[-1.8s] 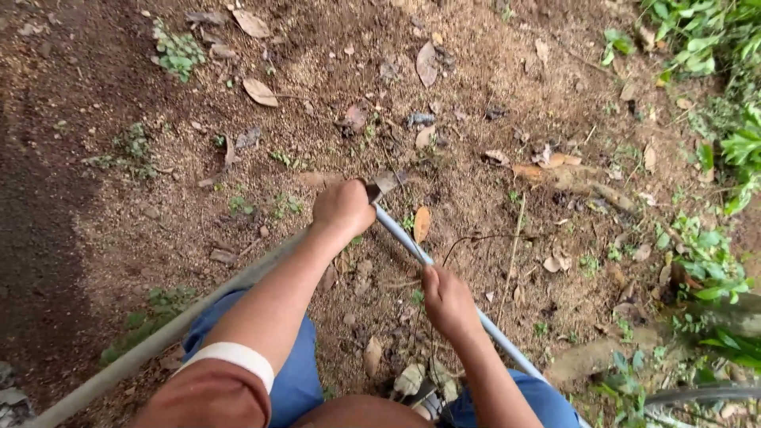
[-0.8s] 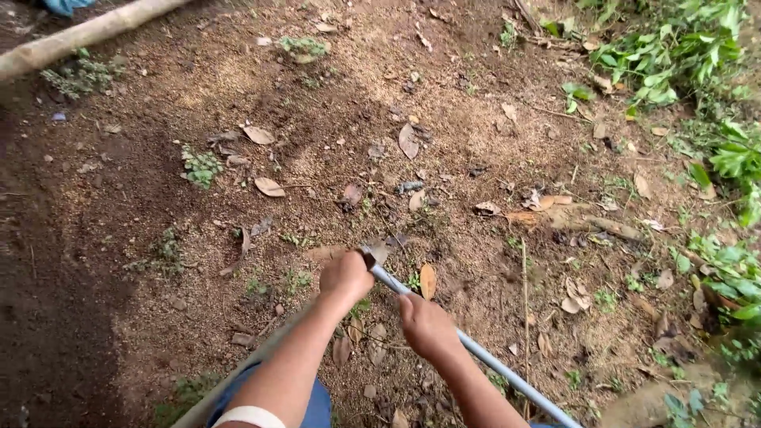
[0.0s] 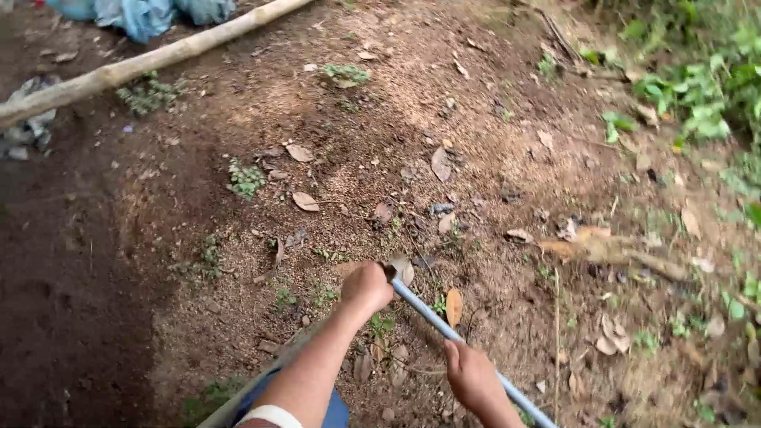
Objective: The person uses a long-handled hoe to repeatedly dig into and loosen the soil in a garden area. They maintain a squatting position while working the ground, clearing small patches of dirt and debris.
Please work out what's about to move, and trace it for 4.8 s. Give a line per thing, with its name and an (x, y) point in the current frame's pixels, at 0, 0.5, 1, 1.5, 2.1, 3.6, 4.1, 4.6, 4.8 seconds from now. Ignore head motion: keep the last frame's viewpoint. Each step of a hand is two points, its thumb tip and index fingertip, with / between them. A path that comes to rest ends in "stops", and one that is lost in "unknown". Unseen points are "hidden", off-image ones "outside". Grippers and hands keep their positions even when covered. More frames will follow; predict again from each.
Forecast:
long-handled hoe with metal blade: (271, 371) outside outside outside outside (303, 352) (297, 353) (292, 352) (281, 362)
thin metal file: (423, 316) (423, 287) (423, 264) (422, 269) (420, 273) (412, 289) (407, 291) (405, 287) (410, 302)
left hand: (390, 283)/(398, 265) (400, 301)/(394, 300) (397, 298)/(394, 300) (399, 296)/(394, 298) (400, 298)/(393, 297) (401, 291)/(401, 289) (395, 287)/(398, 272) (390, 288)/(401, 270) (383, 287)/(397, 259)

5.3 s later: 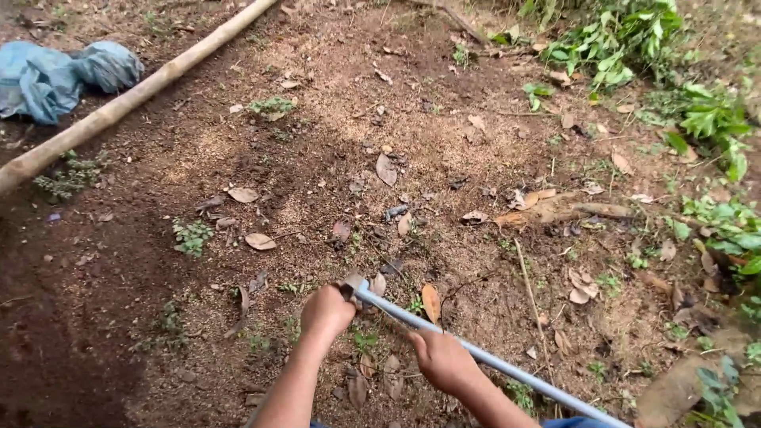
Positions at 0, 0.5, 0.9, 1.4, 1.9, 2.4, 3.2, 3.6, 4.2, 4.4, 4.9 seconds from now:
long-handled hoe with metal blade: (259, 411) (347, 283) (345, 280) (352, 286) (348, 280) (346, 281) outside outside outside outside outside
thin metal file: (385, 319) (381, 314) (364, 301) (381, 316) (391, 317) (394, 323) (361, 260) (367, 276) (363, 284) (372, 285) (370, 285)
left hand: (351, 297)/(354, 279) (346, 303)/(355, 274) (346, 297)/(351, 275) (346, 305)/(352, 283) (343, 306)/(345, 291) (343, 303)/(342, 297) (362, 308)/(358, 311) (357, 311)/(354, 311) stops
right hand: (404, 330)/(402, 334) (400, 327)/(406, 350) (384, 316)/(392, 332) (407, 334)/(412, 354) (418, 336)/(425, 360) (422, 346)/(429, 367) (408, 301)/(425, 320) (407, 314)/(416, 328) (385, 309)/(396, 324) (415, 331)/(424, 352) (416, 337)/(420, 357)

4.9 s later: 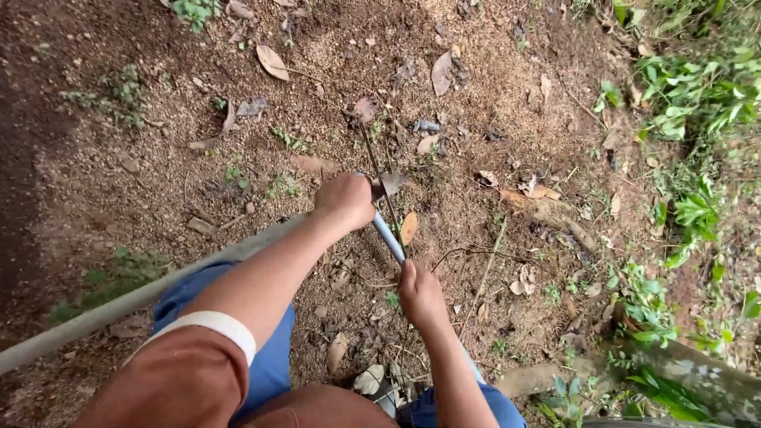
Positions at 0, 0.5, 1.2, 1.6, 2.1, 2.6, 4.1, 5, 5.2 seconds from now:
long-handled hoe with metal blade: (196, 269) (195, 269) (191, 269) (180, 280) (180, 284) (152, 299) (147, 291) (177, 282) (172, 288)
thin metal file: (383, 190) (386, 193) (385, 191) (393, 216) (381, 209) (390, 199) (385, 204) (378, 217) (376, 210)
right hand: (403, 261)/(393, 278) (406, 264)/(394, 285) (392, 241)/(392, 253) (401, 249)/(392, 266) (397, 242)/(388, 257) (399, 232)/(389, 248) (393, 246)/(387, 254) (393, 244)/(383, 261) (386, 239)/(377, 253)

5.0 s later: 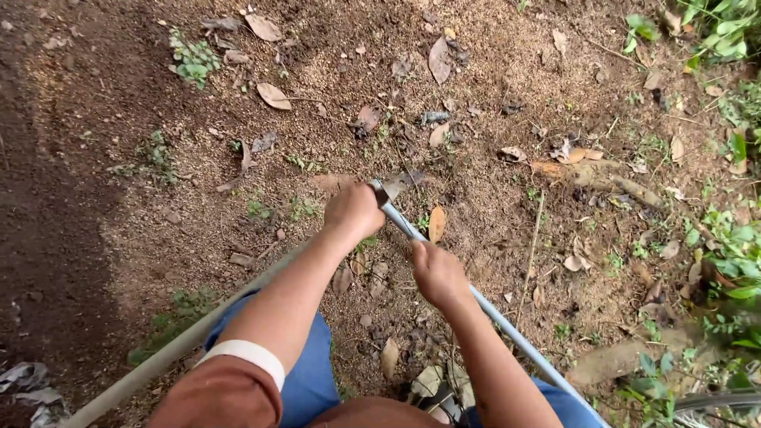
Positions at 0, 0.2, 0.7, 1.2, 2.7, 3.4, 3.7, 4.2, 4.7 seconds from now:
long-handled hoe with metal blade: (220, 315) (215, 322) (215, 317) (226, 311) (196, 338) (155, 376) (140, 377) (166, 348) (222, 306)
thin metal file: (396, 220) (392, 213) (394, 214) (391, 219) (411, 228) (397, 187) (400, 183) (408, 217) (394, 224)
left hand: (367, 215)/(368, 209) (364, 216)/(364, 210) (368, 208)/(369, 206) (368, 211)/(366, 208) (376, 211)/(371, 213) (383, 219)/(377, 221) (377, 214)/(371, 212) (374, 210)/(366, 208) (368, 209)/(380, 186)
right hand: (416, 244)/(411, 263) (406, 240)/(402, 256) (411, 237)/(407, 258) (406, 238)/(403, 258) (434, 254)/(430, 264) (432, 240)/(428, 266) (432, 238)/(430, 256) (427, 249)/(427, 268) (416, 250)/(412, 265)

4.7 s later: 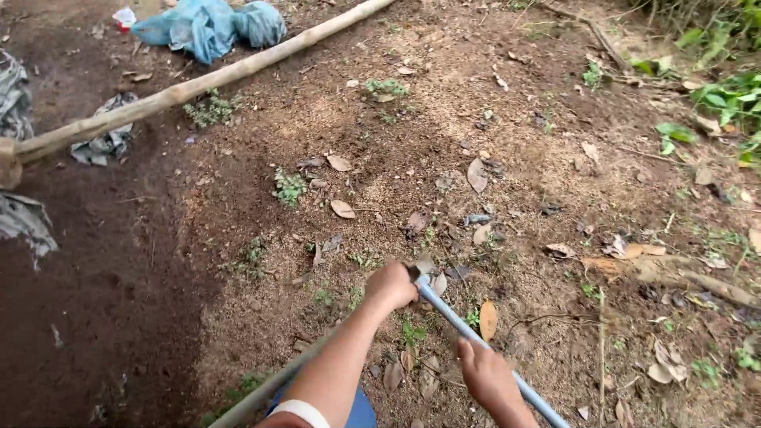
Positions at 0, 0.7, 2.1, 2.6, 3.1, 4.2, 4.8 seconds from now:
long-handled hoe with metal blade: (283, 376) (263, 408) (242, 418) (231, 426) outside (271, 397) (278, 381)
thin metal file: (438, 311) (440, 310) (452, 297) (444, 288) (449, 282) (427, 287) (433, 298)
left hand: (413, 294)/(423, 274) (417, 301)/(412, 296) (422, 305)/(418, 302) (425, 308)/(420, 305) (427, 304)/(420, 305) (419, 302)/(417, 293) (416, 292)/(421, 281)
right hand: (460, 336)/(458, 354) (456, 331)/(452, 355) (466, 329)/(468, 352) (470, 333)/(471, 361) (476, 325)/(480, 353) (438, 312)/(439, 326) (449, 316)/(447, 342)

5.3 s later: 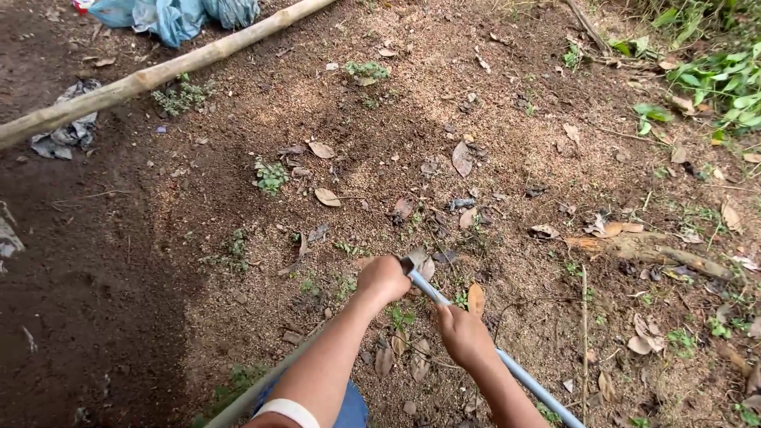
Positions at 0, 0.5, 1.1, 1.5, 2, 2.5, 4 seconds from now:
long-handled hoe with metal blade: (268, 382) (265, 390) (265, 391) (251, 400) (252, 399) (253, 403) (219, 419)
thin metal file: (422, 288) (433, 310) (440, 298) (437, 309) (425, 279) (430, 290) (444, 313)
right hand: (436, 309)/(433, 327) (457, 332)/(452, 351) (459, 329)/(455, 345) (459, 336)/(456, 357) (465, 343)/(457, 360) (464, 347)/(459, 368) (468, 346)/(467, 371)

